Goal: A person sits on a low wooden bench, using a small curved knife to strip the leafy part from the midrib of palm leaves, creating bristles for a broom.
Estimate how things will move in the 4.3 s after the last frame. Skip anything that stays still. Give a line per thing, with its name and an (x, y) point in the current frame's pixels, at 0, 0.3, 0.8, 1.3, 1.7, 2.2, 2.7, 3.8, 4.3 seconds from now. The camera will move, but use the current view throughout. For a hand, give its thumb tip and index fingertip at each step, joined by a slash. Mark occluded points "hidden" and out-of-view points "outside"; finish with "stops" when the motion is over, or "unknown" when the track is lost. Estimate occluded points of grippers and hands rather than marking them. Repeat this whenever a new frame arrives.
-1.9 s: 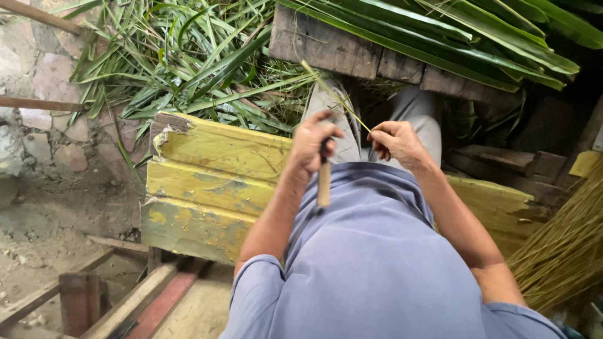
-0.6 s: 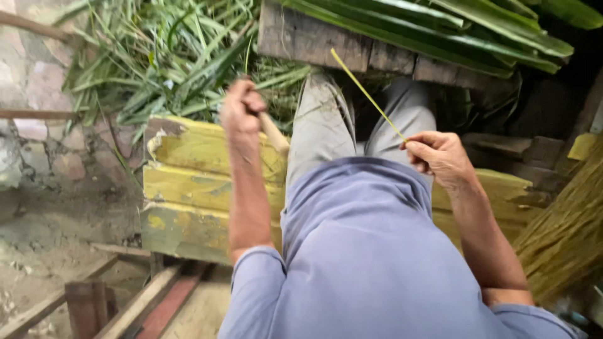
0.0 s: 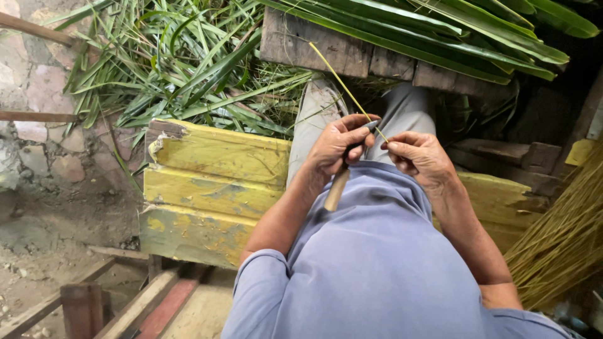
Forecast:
small curved knife with wooden handle: (345, 169) (324, 153) (268, 111) (355, 172) (321, 141) (347, 167) (304, 128) (203, 118) (273, 94)
thin yellow-green palm midrib: (351, 94) (353, 110) (360, 117) (357, 88) (359, 116) (369, 94) (377, 136) hidden hidden
left hand: (370, 128)/(375, 117) (339, 102)/(342, 90) (264, 77)/(257, 72) (383, 136)/(388, 122) (331, 97)/(326, 85) (372, 125)/(368, 108) (308, 84)/(294, 78) (176, 81)/(174, 84) (267, 58)/(263, 58)
right hand: (389, 145)/(388, 142) (394, 155)/(392, 151) (402, 156)/(400, 154) (395, 140)/(393, 139) (403, 157)/(401, 152) (405, 143)/(402, 141) (422, 166)/(419, 160) (573, 10)/(567, 12) (570, 71)/(577, 58)

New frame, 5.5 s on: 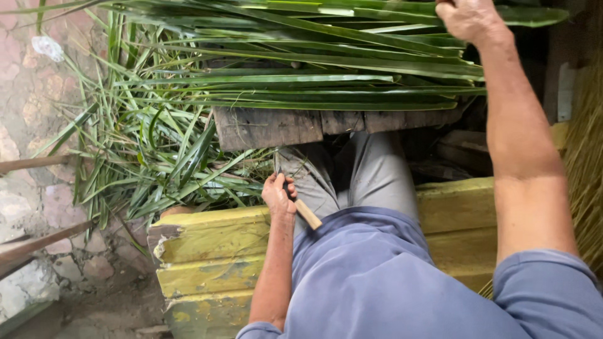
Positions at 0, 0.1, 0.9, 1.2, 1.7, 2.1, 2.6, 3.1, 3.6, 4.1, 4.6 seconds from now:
small curved knife with wooden handle: (294, 199) (294, 199) (296, 198) (295, 199) (298, 197) (306, 206) (319, 216) (303, 217) (327, 230) (328, 230) (329, 225)
long green palm leaf: (405, 11) (401, 17) (415, 41) (394, 67) (403, 33) (350, 64) (258, 161) (209, 169) (249, 150) (256, 146) (264, 143)
bright green palm leaf: hidden hidden hidden hidden (386, 66) (390, 80) (396, 101) stops
left hand: (284, 175)/(278, 176) (284, 176)/(278, 177) (284, 175)/(277, 176) (283, 174)/(277, 176) (281, 172)/(280, 172) (292, 177)/(290, 173) (313, 178)/(313, 167) (290, 182)/(287, 182) (325, 192)/(328, 185) (325, 192)/(329, 183) (327, 186)/(327, 176)
right hand: (441, 7)/(437, 2) (430, 14)/(439, 17) (460, 65)/(461, 47) (433, 116)/(431, 90) (436, 73)/(437, 79) (410, 113)/(404, 107) (357, 191)/(350, 193) (346, 197)/(340, 196) (338, 189)/(331, 188) (339, 190)/(331, 191) (340, 194)/(334, 190)

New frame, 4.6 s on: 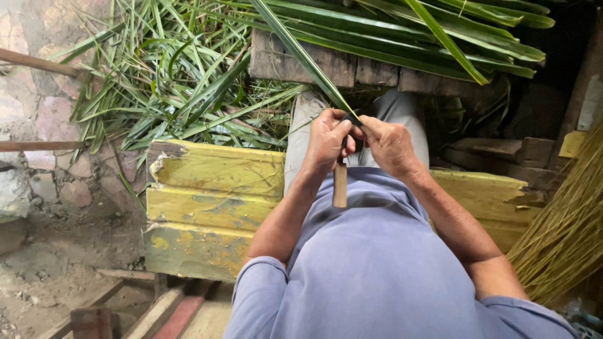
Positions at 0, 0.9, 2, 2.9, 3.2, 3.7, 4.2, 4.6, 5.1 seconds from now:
small curved knife with wooden handle: (340, 164) (308, 146) (335, 156) (212, 150) (215, 151) (230, 149) (275, 145) (324, 163) (333, 165)
long green palm leaf: (301, 57) (285, 89) (369, 137) (465, 89) (438, 113) (405, 144) (380, 134) (384, 136) (379, 136)
left hand: (349, 121)/(350, 114) (308, 104)/(299, 102) (336, 123)/(331, 115) (194, 144)/(193, 141) (197, 140)/(201, 138) (210, 132)/(215, 133) (264, 121)/(264, 123) (332, 138)/(328, 130) (343, 140)/(340, 131)
right hand: (363, 126)/(358, 122) (405, 156)/(393, 151) (406, 158)/(395, 152) (567, 137)/(570, 116) unknown

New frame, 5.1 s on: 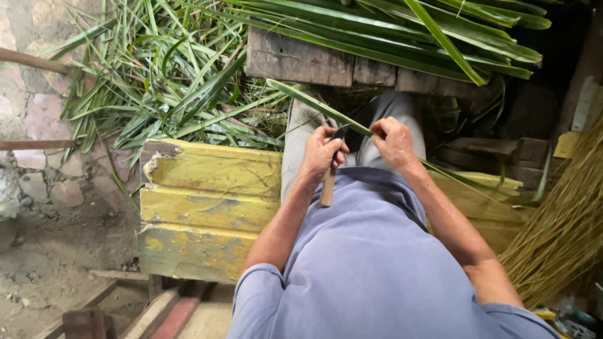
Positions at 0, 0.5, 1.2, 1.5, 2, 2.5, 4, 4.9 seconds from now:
small curved knife with wooden handle: (331, 167) (330, 167) (331, 164) (320, 157) (286, 145) (253, 128) (323, 169) (341, 173)
long green palm leaf: (377, 137) (376, 140) (367, 141) (369, 142) (372, 155) (382, 167) (352, 91) (339, 92)
left hand: (341, 141)/(338, 132) (338, 142)/(336, 133) (338, 137)/(335, 131) (323, 127)/(319, 125) (282, 112)/(276, 112) (256, 107)/(252, 103) (326, 124)/(326, 119) (364, 135)/(366, 126)
right hand: (376, 137)/(373, 131) (371, 137)/(374, 134) (368, 142)/(374, 139) (365, 146)/(372, 141) (390, 167)/(394, 162) (390, 173)/(395, 172) (380, 130)/(377, 132) (370, 136)/(367, 138)

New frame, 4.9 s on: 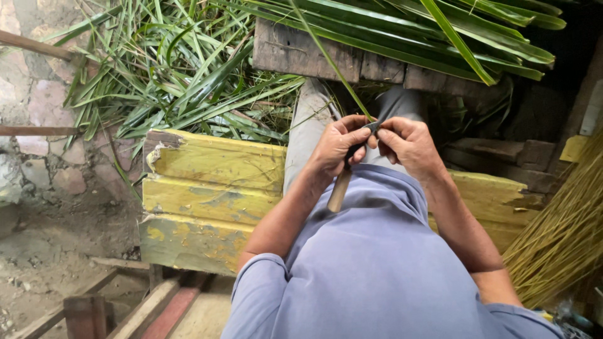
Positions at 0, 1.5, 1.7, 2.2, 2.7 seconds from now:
small curved knife with wooden handle: (346, 168) (233, 123) (235, 134) (342, 175) (345, 174)
long green palm leaf: (347, 85) (382, 156) (375, 106) (355, 85) (343, 83)
left hand: (370, 130)/(372, 120) (217, 101)/(215, 99) (221, 101)/(222, 103) (367, 139)/(375, 122) (367, 137)/(373, 125)
right hand: (376, 131)/(373, 132) (409, 166)/(404, 166) (418, 153)/(414, 152) (390, 134)/(386, 133) (380, 139)/(382, 138)

